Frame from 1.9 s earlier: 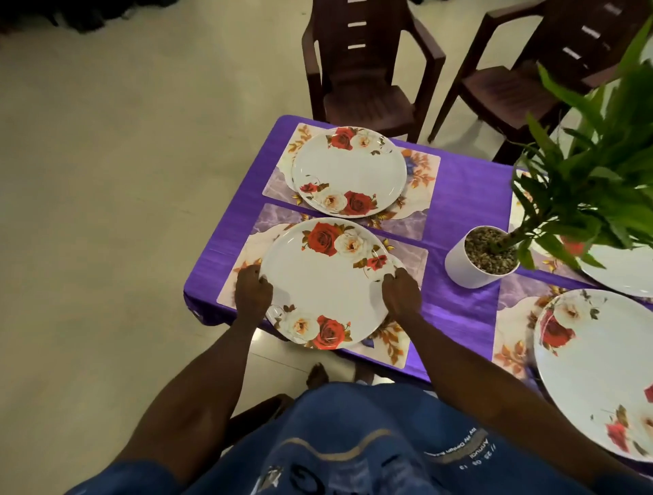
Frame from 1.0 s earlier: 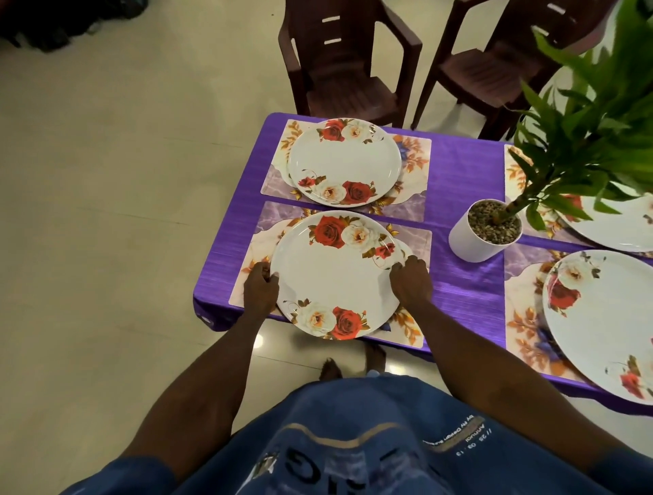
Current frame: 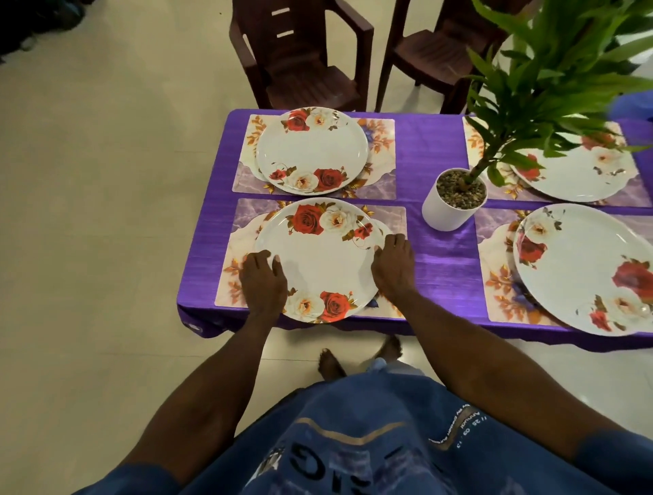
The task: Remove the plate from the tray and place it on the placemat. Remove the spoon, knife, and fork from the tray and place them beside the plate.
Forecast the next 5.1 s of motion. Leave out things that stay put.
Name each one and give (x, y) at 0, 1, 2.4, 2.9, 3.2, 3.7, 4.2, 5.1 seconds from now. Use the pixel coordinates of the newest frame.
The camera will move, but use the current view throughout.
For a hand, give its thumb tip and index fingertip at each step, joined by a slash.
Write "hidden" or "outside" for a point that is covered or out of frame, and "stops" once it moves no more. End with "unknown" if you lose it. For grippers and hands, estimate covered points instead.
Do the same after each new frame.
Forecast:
left hand: (275, 258)/(267, 256) (644, 366)/(640, 362) outside outside outside outside outside outside
right hand: (380, 247)/(388, 239) outside outside outside outside outside outside outside

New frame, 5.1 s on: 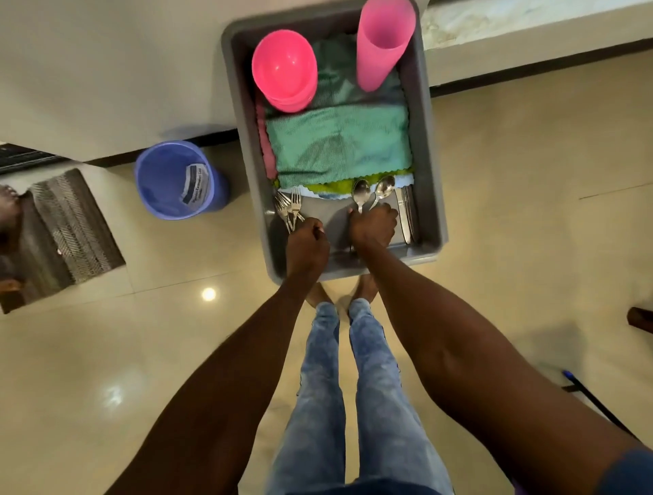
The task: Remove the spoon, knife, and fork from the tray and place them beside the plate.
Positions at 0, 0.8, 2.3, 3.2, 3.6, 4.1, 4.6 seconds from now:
left hand: (316, 231)/(321, 230) (328, 233)/(333, 232) outside outside outside outside outside
right hand: (352, 206)/(377, 211) (372, 208)/(373, 206) outside outside outside outside outside

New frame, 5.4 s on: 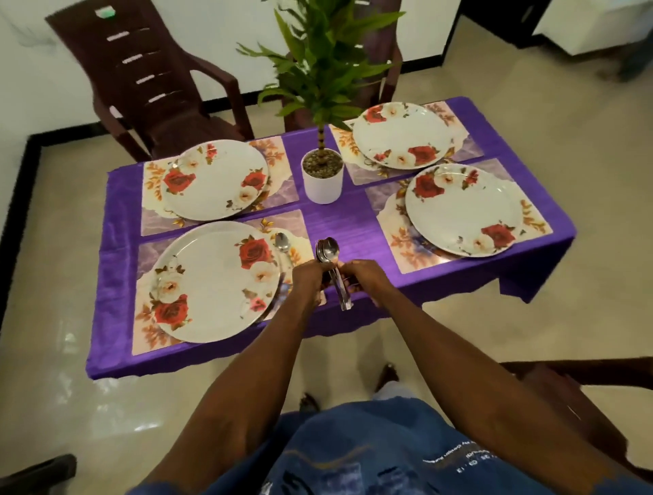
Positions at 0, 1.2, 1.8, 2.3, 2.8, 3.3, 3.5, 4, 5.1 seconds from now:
metal spoon: (335, 269) (541, 184) (532, 185) (536, 179) (531, 181) (531, 179) (540, 172) (538, 184) hidden
metal spoon: (333, 269) (487, 197) (492, 194) (490, 200) (485, 204) (480, 208) (480, 209) (418, 237) (73, 442)
metal spoon: (333, 269) (484, 198) (490, 195) (489, 201) (484, 206) (479, 210) (479, 210) (417, 238) (71, 448)
left hand: (336, 267)/(334, 266) (490, 192)/(485, 191) (496, 189)/(490, 190) (493, 194)/(485, 195) (487, 197)/(481, 198) (483, 202)/(474, 204) (483, 202)/(474, 205) (415, 234)/(419, 233) (62, 443)/(67, 441)
right hand: (340, 267)/(339, 274) (531, 194)/(530, 192) (527, 194)/(520, 197) (528, 191)/(527, 193) (517, 197)/(520, 195) (509, 194)/(516, 188) (512, 188)/(520, 177) (426, 216)/(426, 223) (84, 437)/(87, 439)

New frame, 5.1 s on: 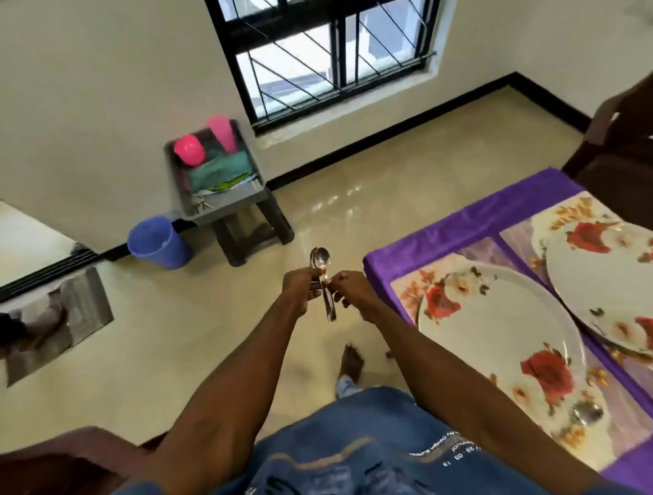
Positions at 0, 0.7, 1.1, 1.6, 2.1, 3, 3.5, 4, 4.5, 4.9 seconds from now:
metal spoon: (325, 281) (356, 160) (410, 141) (511, 144) (579, 177) (522, 229) (562, 209) (560, 221) (556, 222) (553, 220)
metal spoon: (321, 280) (330, 140) (390, 108) (507, 88) (622, 111) outside outside outside outside outside
left hand: (324, 273)/(325, 274) (337, 147)/(340, 156) (398, 126)/(400, 129) (503, 112)/(503, 117) (604, 149)/(597, 147) (620, 243)/(609, 234) (630, 254)/(631, 247) outside/(652, 260) outside outside
right hand: (330, 287)/(329, 290) (353, 164)/(351, 161) (406, 144)/(408, 138) (500, 143)/(503, 136) (574, 169)/(581, 163) (536, 211)/(529, 222) (578, 205)/(588, 202) (574, 209)/(572, 216) (568, 210)/(573, 215) (566, 207)/(568, 212)

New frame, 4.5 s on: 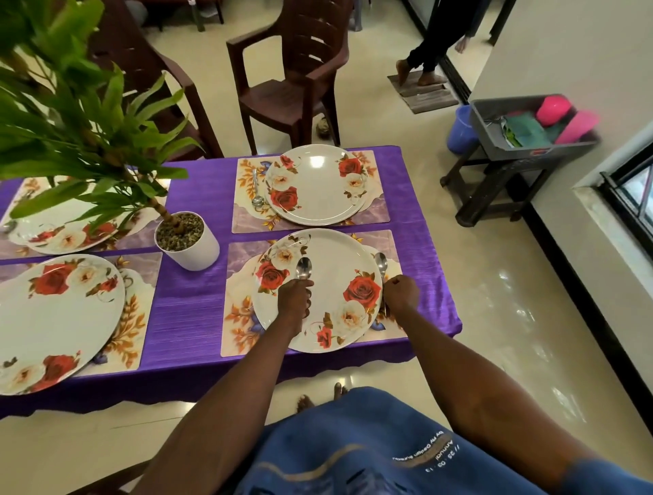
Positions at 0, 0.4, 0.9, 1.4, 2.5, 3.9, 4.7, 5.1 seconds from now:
metal spoon: (303, 276) (312, 273) (275, 274) (109, 299) (85, 307) (136, 314) hidden hidden
left hand: (310, 286)/(313, 287) (317, 283)/(319, 285) (287, 273)/(288, 275) (147, 287)/(141, 292) (69, 313)/(80, 316) (374, 319)/(377, 323) (478, 263)/(475, 268) (540, 245)/(537, 250)
right hand: (393, 287)/(387, 291) (396, 285)/(391, 287) (327, 259)/(324, 266) (169, 300)/(160, 315) (130, 316)/(132, 317) (431, 336)/(425, 341) (515, 286)/(512, 291) (591, 256)/(584, 261)

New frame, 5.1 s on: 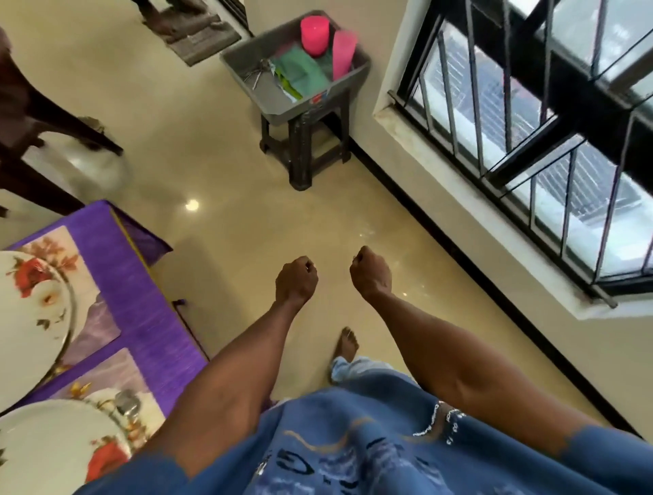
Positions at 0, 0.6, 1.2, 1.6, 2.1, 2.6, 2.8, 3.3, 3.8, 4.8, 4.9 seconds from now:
bunch of table knives: hidden hidden (288, 119) (288, 119) (288, 119) (290, 123) (289, 123) (288, 124) (287, 119) (271, 72) (275, 63)
left hand: (310, 267)/(311, 273) (278, 177)/(278, 182) (241, 80)/(241, 88) (263, 72)/(257, 74) (287, 104)/(283, 107) (291, 105)/(290, 112) (292, 106)/(290, 112) (291, 108)/(291, 113) (295, 107)/(296, 112) (262, 64)/(265, 66) (264, 54)/(269, 57)
right hand: (361, 259)/(359, 263) (333, 161)/(329, 163) (275, 77)/(280, 81) (292, 69)/(291, 72) (303, 100)/(306, 104) (299, 103)/(295, 104) (299, 104)/(296, 106) (300, 106)/(297, 109) (301, 106)/(298, 107) (295, 70)/(290, 68) (295, 61)/(289, 59)

